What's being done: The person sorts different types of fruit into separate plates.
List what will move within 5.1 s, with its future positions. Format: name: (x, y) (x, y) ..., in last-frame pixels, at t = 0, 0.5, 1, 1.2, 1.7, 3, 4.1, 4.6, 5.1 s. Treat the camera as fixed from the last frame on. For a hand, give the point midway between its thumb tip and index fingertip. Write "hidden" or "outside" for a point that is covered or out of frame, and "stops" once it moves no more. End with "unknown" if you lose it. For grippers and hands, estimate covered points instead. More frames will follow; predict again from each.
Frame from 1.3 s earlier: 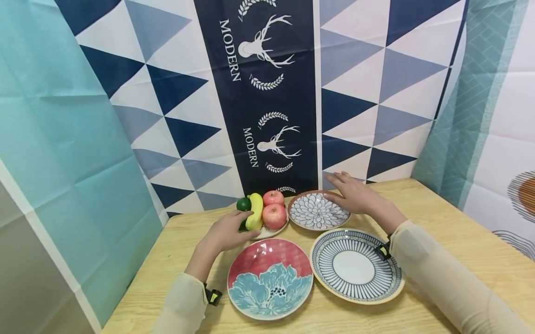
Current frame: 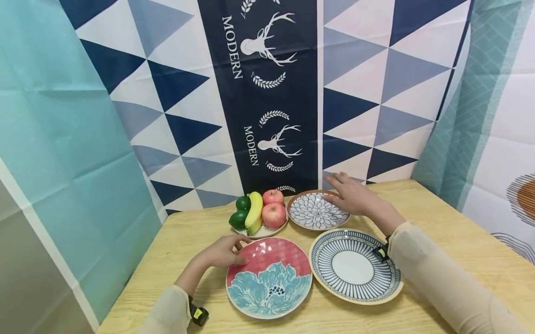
right hand: (333, 187) (326, 188) (311, 184) (303, 185) (282, 189) (237, 204) (236, 217) (241, 223) (241, 223)

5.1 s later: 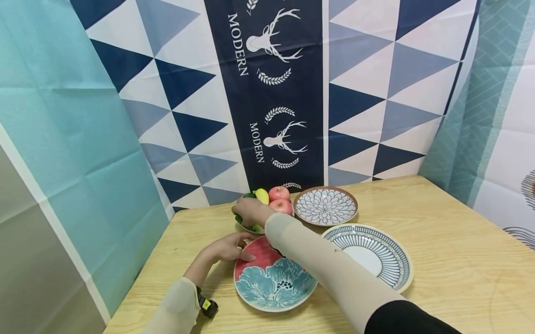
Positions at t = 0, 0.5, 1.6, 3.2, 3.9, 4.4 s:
green avocado: (240, 218) (236, 217) (244, 213) (248, 262) (252, 279) (252, 280)
right hand: (247, 219) (242, 219) (247, 216) (253, 266) (255, 284) (254, 285)

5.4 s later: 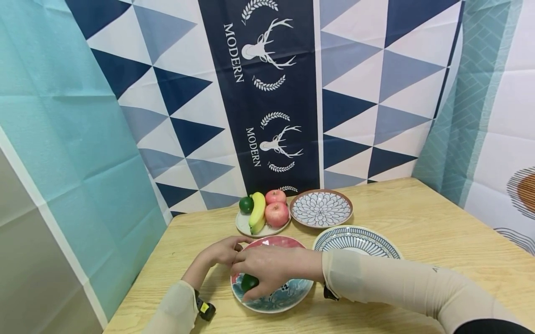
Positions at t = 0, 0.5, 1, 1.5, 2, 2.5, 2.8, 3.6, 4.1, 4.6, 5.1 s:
right hand: (246, 288) (243, 278) (240, 255) (238, 233) (235, 224) (236, 215) (237, 211) (243, 209) (243, 211) (244, 211) (247, 213)

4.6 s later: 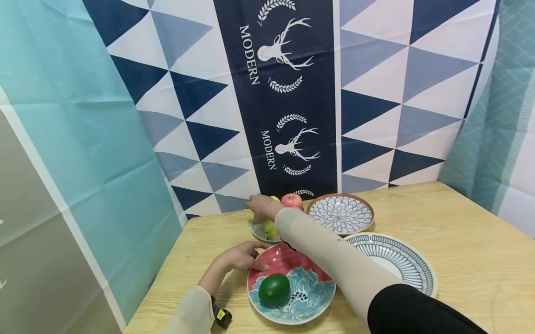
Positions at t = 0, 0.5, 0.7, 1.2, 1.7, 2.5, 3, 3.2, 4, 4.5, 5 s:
green avocado: hidden hidden hidden hidden (251, 210) (252, 209) (253, 213) (256, 215) (278, 235) (289, 260) (291, 267)
right hand: (259, 215) (262, 216) (263, 216) (263, 212) (264, 215) (258, 213) (258, 216) (261, 220) (286, 244) (305, 257) (317, 259)

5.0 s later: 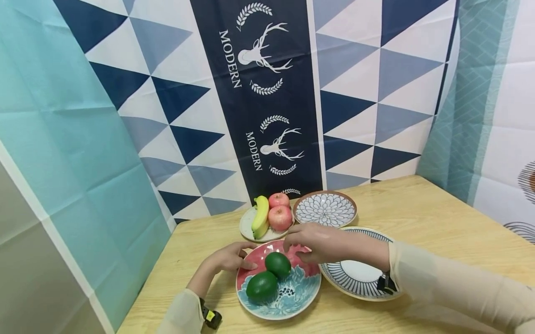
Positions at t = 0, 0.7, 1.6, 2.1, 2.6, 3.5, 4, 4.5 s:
right hand: (301, 254) (305, 240) (317, 217) (343, 213) (354, 213) (369, 232) stops

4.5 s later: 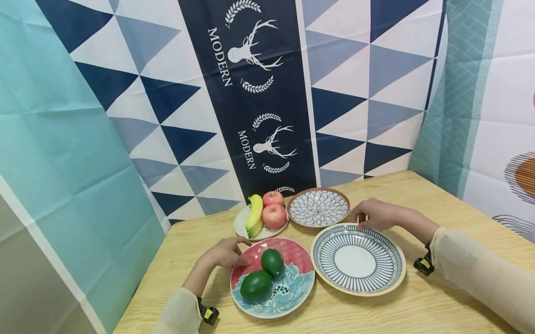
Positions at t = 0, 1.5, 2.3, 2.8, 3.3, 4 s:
left hand: (260, 254) (286, 213) (292, 218) (292, 218) (293, 218) (298, 214)

